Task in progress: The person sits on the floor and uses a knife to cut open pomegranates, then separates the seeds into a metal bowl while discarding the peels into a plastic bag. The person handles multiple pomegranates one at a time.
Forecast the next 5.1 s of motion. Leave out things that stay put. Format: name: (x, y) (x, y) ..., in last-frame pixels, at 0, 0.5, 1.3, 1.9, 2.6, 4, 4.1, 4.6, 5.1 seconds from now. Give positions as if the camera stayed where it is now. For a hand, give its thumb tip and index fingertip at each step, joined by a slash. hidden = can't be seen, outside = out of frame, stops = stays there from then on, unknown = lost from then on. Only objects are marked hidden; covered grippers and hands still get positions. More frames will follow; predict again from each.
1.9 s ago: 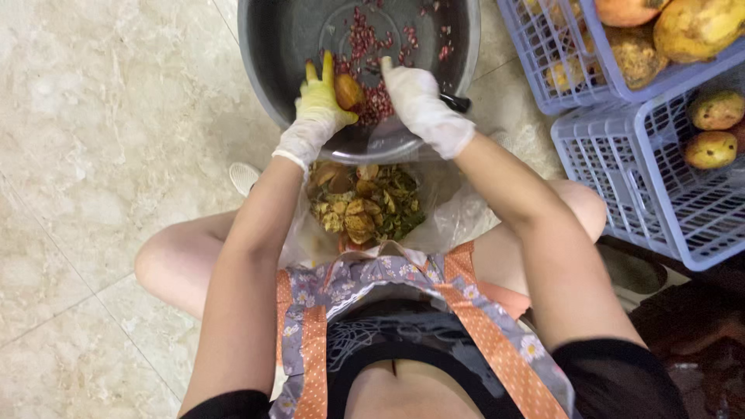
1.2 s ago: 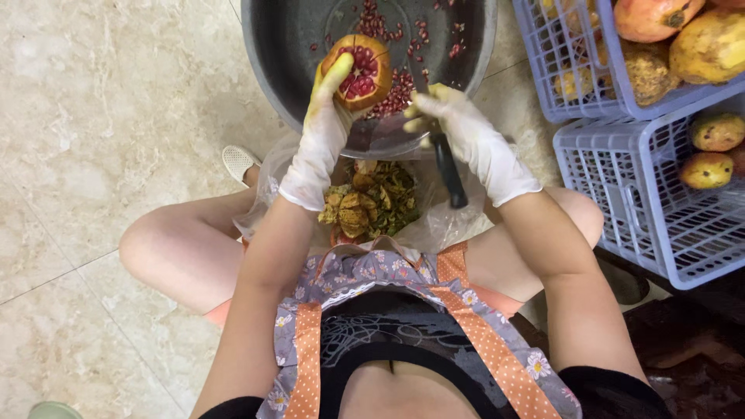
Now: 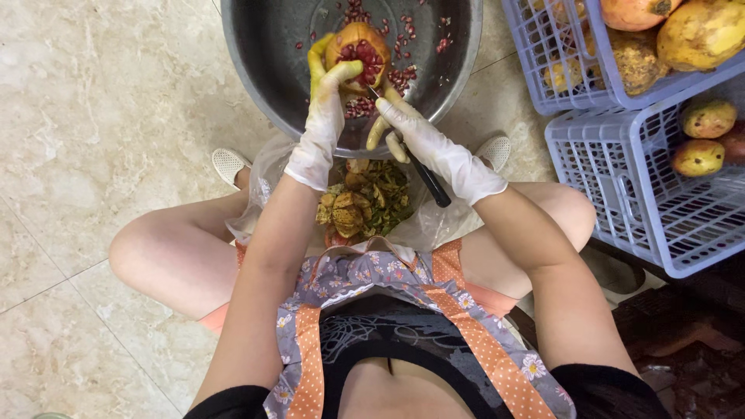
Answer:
black-handled knife: (410, 151) (405, 132) (431, 140) (409, 121) (429, 115) (396, 76) (388, 89) (393, 87) (399, 83)
cut yellow-orange pomegranate: (357, 57) (354, 64) (359, 50) (377, 61) (352, 34) (362, 53) (372, 44) (371, 45) (369, 55)
left hand: (353, 65)/(334, 37) (331, 43)/(339, 38) (342, 35)/(341, 29) (378, 68)/(347, 47) (353, 32)/(340, 20) (355, 50)/(369, 44) (357, 48)/(370, 44) (367, 76)/(375, 69) (365, 56)/(372, 50)
right hand: (382, 99)/(376, 74) (377, 101)/(380, 62) (384, 102)/(388, 103) (386, 44)/(380, 69) (433, 27)/(414, 37) (393, 111)/(386, 112) (388, 119)/(382, 123) (395, 118)/(392, 122) (398, 114)/(393, 118)

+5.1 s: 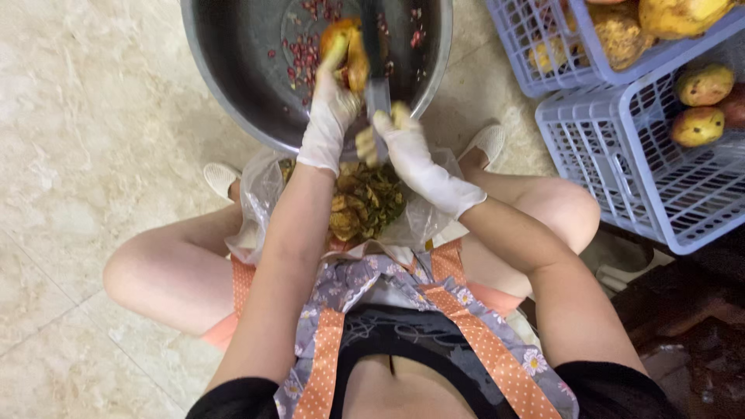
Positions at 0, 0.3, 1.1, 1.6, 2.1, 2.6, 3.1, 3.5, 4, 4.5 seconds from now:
black-handled knife: (377, 81) (372, 83) (390, 78) (374, 92) (375, 102) (389, 90) (377, 90) (367, 89) (364, 99) (365, 96)
cut yellow-orange pomegranate: (348, 54) (354, 55) (351, 57) (357, 62) (362, 67) (357, 69) (338, 59) (342, 53) (347, 52) (351, 38)
left hand: (344, 55)/(351, 48) (342, 48)/(350, 45) (336, 54)/(355, 52) (347, 58)/(363, 49) (359, 65)/(370, 60) (358, 60)/(362, 54) (325, 50)/(340, 39) (323, 52)/(347, 46) (320, 58)/(348, 51) (326, 48)/(343, 55)
right hand: (379, 113)/(376, 117) (380, 108)/(369, 117) (392, 101)/(383, 100) (381, 115)/(373, 122) (384, 121)/(377, 125) (396, 109)/(386, 116) (384, 119)/(374, 125) (379, 119)/(370, 124) (375, 136)/(367, 143) (377, 132)/(370, 137)

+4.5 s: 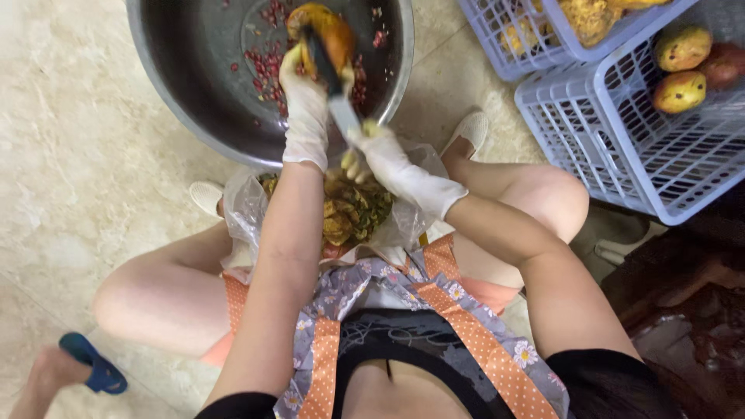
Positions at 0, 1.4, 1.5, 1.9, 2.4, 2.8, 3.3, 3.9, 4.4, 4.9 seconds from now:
black-handled knife: (338, 99) (356, 93) (354, 110) (365, 69) (355, 73) (337, 83) (328, 91) (355, 116) (338, 106) (338, 94)
cut yellow-orange pomegranate: (320, 40) (326, 64) (336, 76) (338, 63) (314, 53) (314, 41) (316, 40) (341, 68) (322, 50) (314, 49)
left hand: (296, 53)/(314, 58) (306, 71)/(320, 57) (315, 79)/(330, 62) (304, 58)/(329, 54) (299, 61)/(314, 46) (293, 51)/(312, 36) (298, 56)/(315, 48) (318, 62)/(332, 49) (307, 60)/(317, 49) (299, 52)/(313, 42)
right hand: (353, 134)/(348, 139) (365, 124)/(360, 131) (366, 128)/(362, 137) (369, 115)/(362, 123) (370, 108)/(360, 111) (355, 112)/(346, 118) (353, 120)/(344, 123) (366, 135)/(358, 141) (353, 132)/(348, 140) (357, 118)/(349, 127)

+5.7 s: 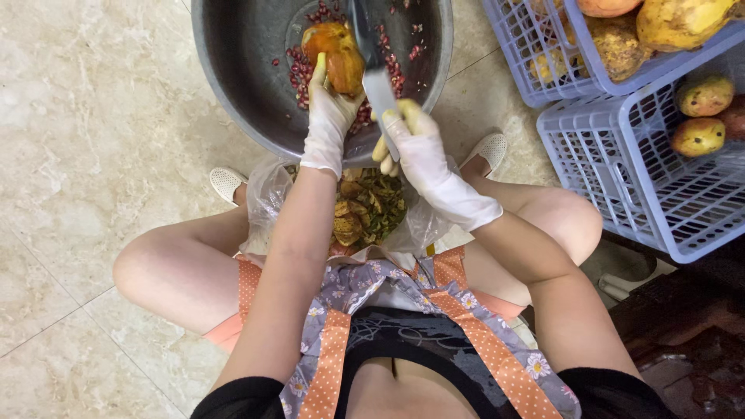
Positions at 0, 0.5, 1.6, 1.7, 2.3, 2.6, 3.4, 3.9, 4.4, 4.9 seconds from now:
black-handled knife: (375, 74) (362, 106) (382, 79) (368, 104) (385, 77) (385, 88) (374, 99) (422, 71) (396, 71) (481, 60)
cut yellow-orange pomegranate: (334, 56) (352, 60) (344, 53) (354, 54) (343, 61) (345, 57) (349, 56) (357, 46) (331, 42) (352, 70)
left hand: (319, 54)/(339, 48) (329, 55)/(351, 51) (333, 66)/(344, 56) (335, 59)/(345, 50) (338, 61)/(346, 50) (339, 80)/(352, 54) (346, 100)/(343, 92) (350, 58)/(332, 14) (329, 41)/(291, 6) (326, 67)/(344, 59)
right hand: (389, 115)/(379, 121) (377, 135)/(369, 136) (386, 128)/(380, 127) (384, 133)/(380, 138) (395, 118)/(386, 119) (396, 117)/(384, 122) (388, 118)/(383, 128) (406, 105)/(397, 101) (397, 99)/(388, 98) (416, 84)/(410, 76)

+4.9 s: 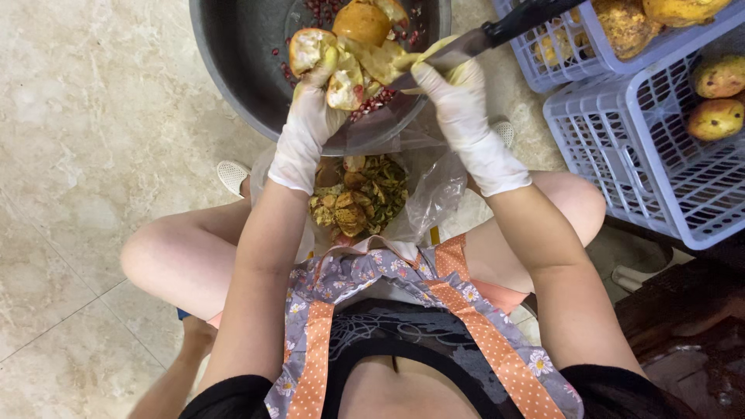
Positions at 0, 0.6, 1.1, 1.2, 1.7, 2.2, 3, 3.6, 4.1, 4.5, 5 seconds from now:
black-handled knife: (483, 38) (423, 109) (419, 108) (406, 115) (419, 94) (430, 36) (444, 43) (469, 69) (460, 114) (484, 126) (471, 130)
cut yellow-orange pomegranate: (349, 56) (337, 62) (326, 63) (329, 61) (323, 58) (346, 70) (329, 82) (331, 209) (354, 204) stops
left hand: (325, 55)/(344, 45) (326, 72)/(341, 67) (317, 78)/(330, 70) (318, 77)/(330, 71) (310, 70)/(324, 68) (335, 66)/(341, 67) (309, 78)/(322, 74) (317, 197)/(337, 201) (368, 96)/(380, 70) (357, 61)/(355, 52) (341, 31)/(343, 25)
right hand: (414, 67)/(409, 59) (369, 100)/(367, 84) (368, 94)/(367, 79) (365, 97)/(364, 84) (373, 77)/(374, 68) (383, 44)/(385, 34) (391, 44)/(383, 39) (423, 48)/(409, 53) (454, 98)/(442, 43) (472, 95)/(463, 45) (459, 101)/(446, 57)

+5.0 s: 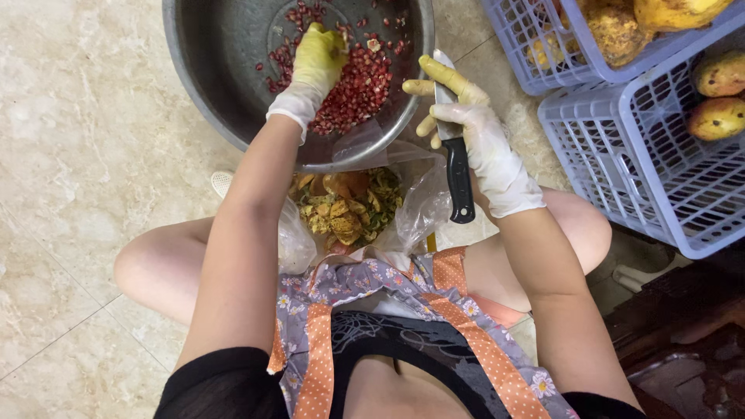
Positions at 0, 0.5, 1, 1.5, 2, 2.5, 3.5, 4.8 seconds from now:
black-handled knife: (452, 140) (451, 143) (461, 139) (456, 136) (420, 117) (400, 110) hidden (634, 134)
left hand: (327, 32)/(328, 26) (326, 41)/(335, 30) (340, 33)/(337, 28) (373, 60)/(369, 49) (385, 89)/(378, 76) (346, 78)/(351, 79) (366, 213)/(358, 203) (461, 107)/(481, 88)
right hand: (438, 111)/(425, 63) (436, 113)/(422, 68) (446, 106)/(431, 64) (443, 104)/(437, 54) (391, 91)/(390, 69) (370, 82)/(361, 79) (559, 100)/(557, 80) (604, 122)/(583, 79)

